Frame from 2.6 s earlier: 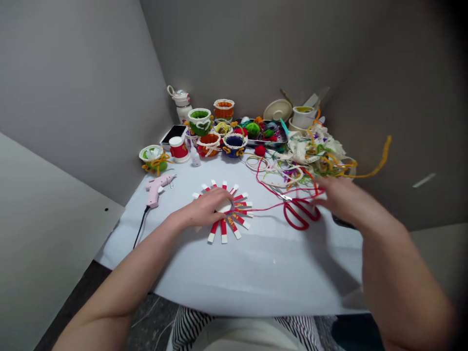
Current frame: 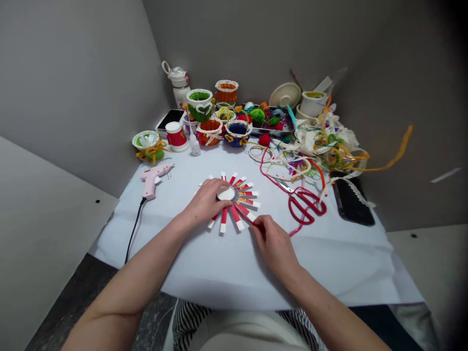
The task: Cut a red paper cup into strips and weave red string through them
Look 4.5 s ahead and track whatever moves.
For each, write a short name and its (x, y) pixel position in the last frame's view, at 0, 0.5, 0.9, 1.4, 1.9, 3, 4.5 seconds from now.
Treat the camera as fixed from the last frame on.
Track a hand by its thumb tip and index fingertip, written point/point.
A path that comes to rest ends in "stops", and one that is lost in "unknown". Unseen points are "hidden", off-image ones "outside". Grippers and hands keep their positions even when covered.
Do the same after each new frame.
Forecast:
red paper cup cut into strips: (228, 199) (232, 201) (233, 202) (233, 203) (233, 203) (236, 208) (241, 209)
red string: (292, 232) (293, 233) (274, 180) (271, 178) (270, 178) (266, 227) (260, 210)
left hand: (231, 201)/(231, 189) (234, 206)/(237, 193) (235, 208)/(241, 195) (235, 209)/(242, 196) (237, 207)/(242, 197) (241, 214)/(244, 202) (241, 212)/(253, 206)
right hand: (255, 226)/(255, 228) (256, 229)/(257, 234) (258, 219)/(256, 220) (241, 200)/(239, 205) (249, 199)/(250, 203) (274, 231)/(267, 233) (266, 210)/(263, 213)

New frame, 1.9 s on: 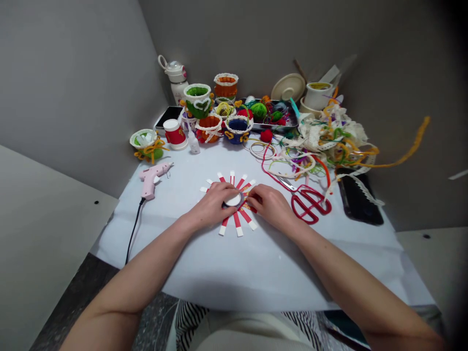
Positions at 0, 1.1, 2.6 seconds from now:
red paper cup cut into strips: (233, 203) (236, 208) (242, 209)
red string: (272, 176) (267, 227) (261, 209)
left hand: (237, 207)/(243, 196) (241, 213)/(245, 201) (242, 212)/(254, 206)
right hand: (250, 198)/(251, 202) (275, 231)/(268, 233) (267, 209)/(264, 213)

